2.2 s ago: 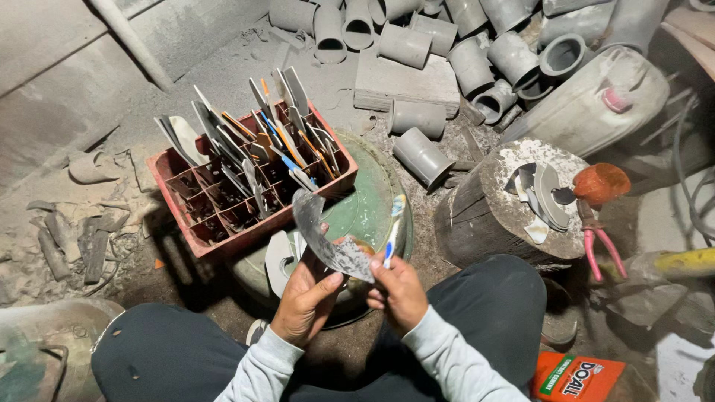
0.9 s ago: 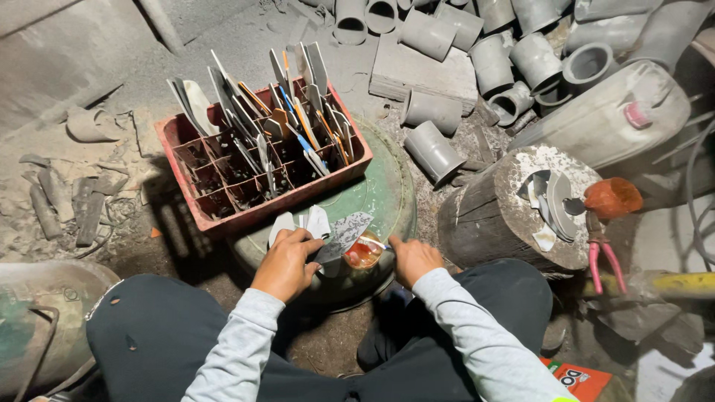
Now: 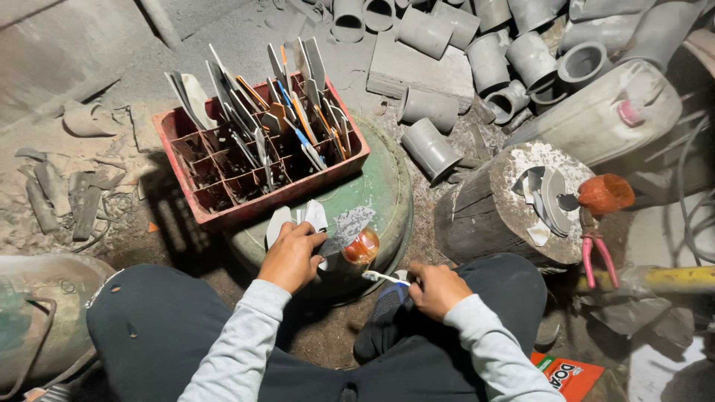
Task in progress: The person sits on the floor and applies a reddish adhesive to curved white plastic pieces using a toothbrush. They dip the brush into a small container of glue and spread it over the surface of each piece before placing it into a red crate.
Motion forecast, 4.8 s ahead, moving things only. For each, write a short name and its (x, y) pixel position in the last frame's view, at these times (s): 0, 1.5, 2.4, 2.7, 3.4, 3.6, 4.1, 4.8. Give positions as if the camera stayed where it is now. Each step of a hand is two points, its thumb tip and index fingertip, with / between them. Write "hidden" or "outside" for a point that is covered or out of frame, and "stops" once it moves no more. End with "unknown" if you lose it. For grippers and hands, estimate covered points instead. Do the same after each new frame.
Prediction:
blue and white toothbrush: (393, 279) (375, 245) (386, 248) (395, 225) (401, 259) (393, 275) (402, 216) (408, 214)
curved grey plastic piece: (345, 230) (356, 234) (351, 231) (345, 227) (321, 217) (329, 211) (350, 228) (348, 229)
left hand: (320, 261)/(324, 236) (323, 265)/(334, 246) (336, 266)/(334, 243) (326, 263)/(325, 236) (319, 248)/(306, 231) (326, 241)/(324, 233) (329, 234)/(353, 236) (325, 237)/(351, 243)
right hand: (412, 284)/(409, 270) (401, 256)/(398, 240) (405, 260)/(402, 247) (418, 239)/(413, 228) (418, 266)/(416, 262) (411, 279)/(407, 267) (409, 239)/(409, 228) (423, 230)/(424, 219)

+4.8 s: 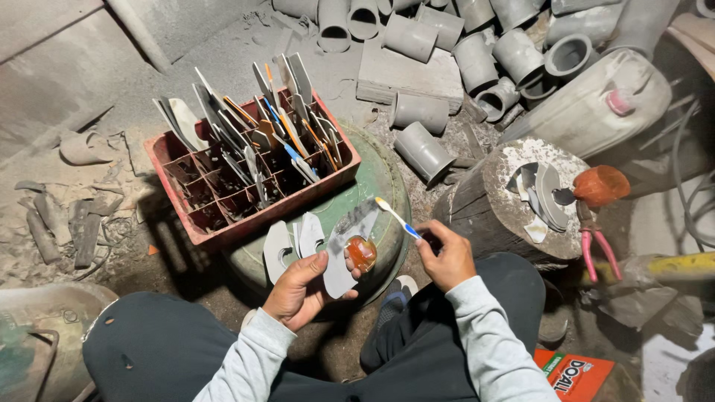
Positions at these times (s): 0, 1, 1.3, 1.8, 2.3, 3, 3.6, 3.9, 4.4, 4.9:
blue and white toothbrush: (403, 223) (389, 238) (371, 249) (402, 223) (372, 249) (382, 243) (391, 229) (392, 229) (401, 239) (391, 292)
curved grey plastic piece: (342, 242) (340, 243) (336, 244) (347, 246) (339, 242) (339, 240) (338, 240) (334, 216) (368, 239) (398, 303)
left hand: (319, 252)/(346, 256) (317, 246)/(342, 249) (317, 243)/(345, 251) (325, 254)/(351, 263) (318, 248)/(345, 255) (317, 247)/(345, 251) (324, 251)/(349, 255) (333, 258)/(342, 236) (355, 286)/(303, 215) (331, 304)/(370, 285)
right hand: (419, 238)/(419, 227) (414, 249)/(410, 237) (394, 262)/(390, 251) (419, 239)/(418, 229) (393, 267)/(390, 255) (404, 258)/(402, 245) (409, 245)/(408, 233) (372, 282)/(377, 245) (410, 284)/(408, 249) (432, 314)/(398, 279)

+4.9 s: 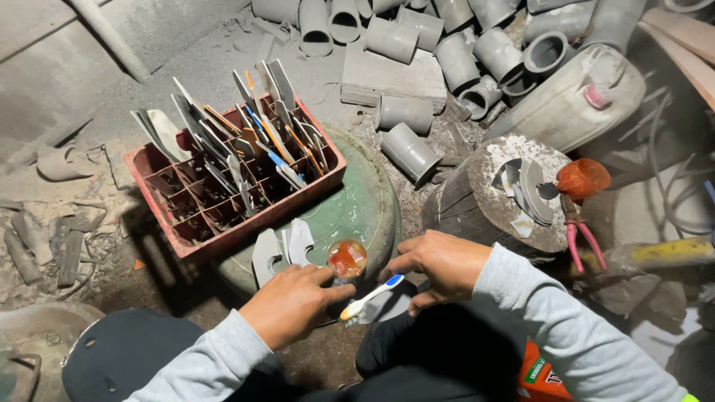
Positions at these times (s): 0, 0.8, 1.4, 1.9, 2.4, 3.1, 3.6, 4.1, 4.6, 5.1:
blue and white toothbrush: (375, 294) (362, 250) (375, 283) (346, 269) (380, 234) (366, 245) (391, 228) (388, 233) (361, 253) (366, 249)
curved grey plastic piece: (383, 305) (312, 244) (317, 243) (324, 246) (334, 254) (339, 259) (337, 255) (339, 258) (327, 252) (324, 251)
left hand: (317, 310)/(355, 288) (283, 281)/(291, 251) (290, 280)/(297, 250) (295, 283)/(302, 253) (298, 287)/(313, 255) (290, 296)/(316, 255) (296, 283)/(314, 256) (302, 290)/(315, 259) (298, 286)/(306, 256) (297, 286)/(304, 256)
right hand: (417, 314)/(382, 280) (385, 261)/(382, 247) (399, 284)/(393, 271) (383, 269)/(373, 250) (405, 240)/(397, 228) (401, 246)/(388, 236) (412, 242)/(406, 228) (410, 241)/(404, 228) (393, 261)/(384, 246) (384, 271)/(375, 254)

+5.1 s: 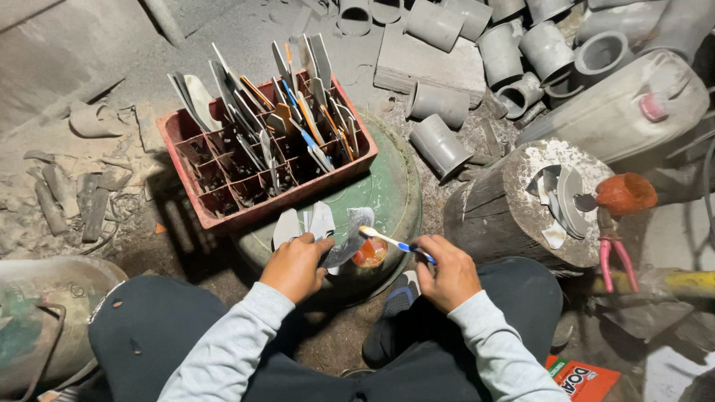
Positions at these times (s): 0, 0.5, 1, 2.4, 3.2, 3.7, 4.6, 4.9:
blue and white toothbrush: (397, 243) (385, 245) (444, 178) (414, 191) (411, 187) (410, 188) (398, 201) (384, 238)
curved grey plastic piece: (352, 240) (348, 236) (304, 198) hidden hidden hidden (262, 171) (262, 171)
left hand: (322, 273)/(331, 243) (316, 266)/(327, 240) (256, 209)/(275, 195) (275, 171)/(266, 159) (284, 169)/(290, 161) (284, 153)/(278, 147) (322, 244)/(331, 239) (311, 241)/(319, 238)
right hand: (413, 268)/(406, 249) (403, 270)/(399, 252) (454, 198)/(457, 188) (429, 208)/(426, 194) (426, 203)/(422, 190) (425, 203)/(421, 190) (417, 215)/(412, 199) (401, 246)/(395, 225)

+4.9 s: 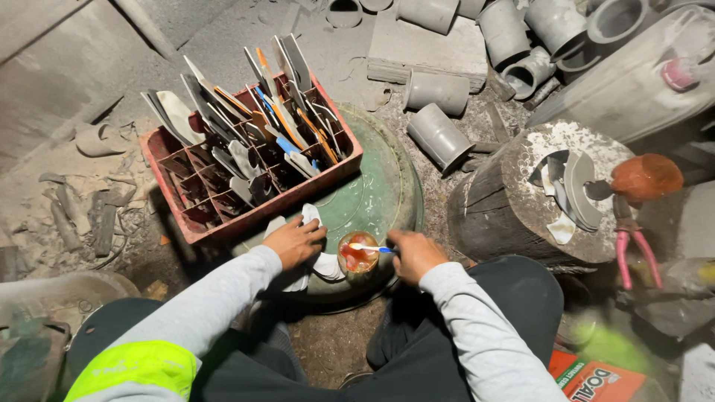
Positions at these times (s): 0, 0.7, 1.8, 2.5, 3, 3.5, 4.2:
blue and white toothbrush: (378, 249) (382, 247) (394, 252) (403, 287) (398, 234) (423, 225) (431, 243)
curved white plastic piece: (316, 240) (333, 242) (322, 255) (316, 246) (335, 275) (346, 285) (347, 288)
left hand: (308, 252)/(317, 248) (309, 264)/(318, 243) (307, 251)/(316, 252) (300, 246)/(315, 246) (312, 256)/(334, 258) (322, 268)/(343, 273) (320, 267)/(339, 274)
right hand: (396, 258)/(389, 235) (397, 254)/(396, 245) (413, 257)/(412, 246) (423, 288)/(422, 277) (419, 254)/(413, 240) (448, 237)/(441, 226) (453, 262)/(443, 250)

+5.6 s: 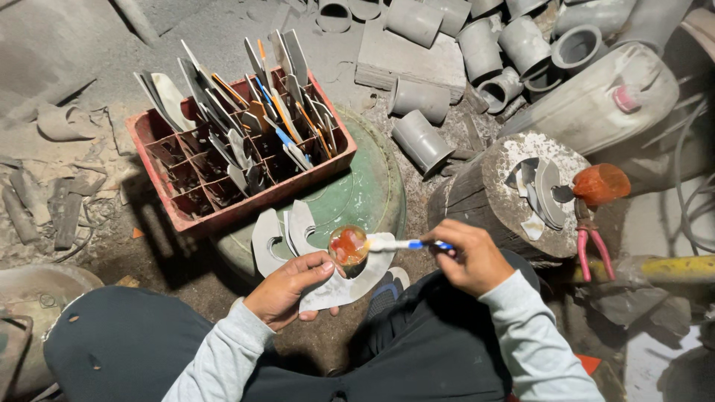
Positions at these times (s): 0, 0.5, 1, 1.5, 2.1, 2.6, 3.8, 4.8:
blue and white toothbrush: (408, 245) (401, 240) (404, 235) (407, 227) (413, 208) (401, 214) (366, 240) (381, 236)
curved white plastic piece: (360, 284) (358, 276) (358, 275) (354, 256) (340, 228) (304, 249) (315, 221) (316, 230)
left hand: (328, 266)/(340, 275) (325, 259)/(339, 263) (326, 257)/(340, 263) (320, 251)/(338, 256) (314, 252)/(330, 234) (301, 273)/(323, 238) (309, 247)/(313, 241) (297, 236)/(320, 240)
right hand: (445, 247)/(431, 237) (438, 247)/(424, 234) (437, 249)/(424, 236) (428, 247)/(419, 234) (408, 241)/(396, 235) (381, 255)/(381, 256) (392, 249)/(380, 237) (405, 246)/(404, 241)

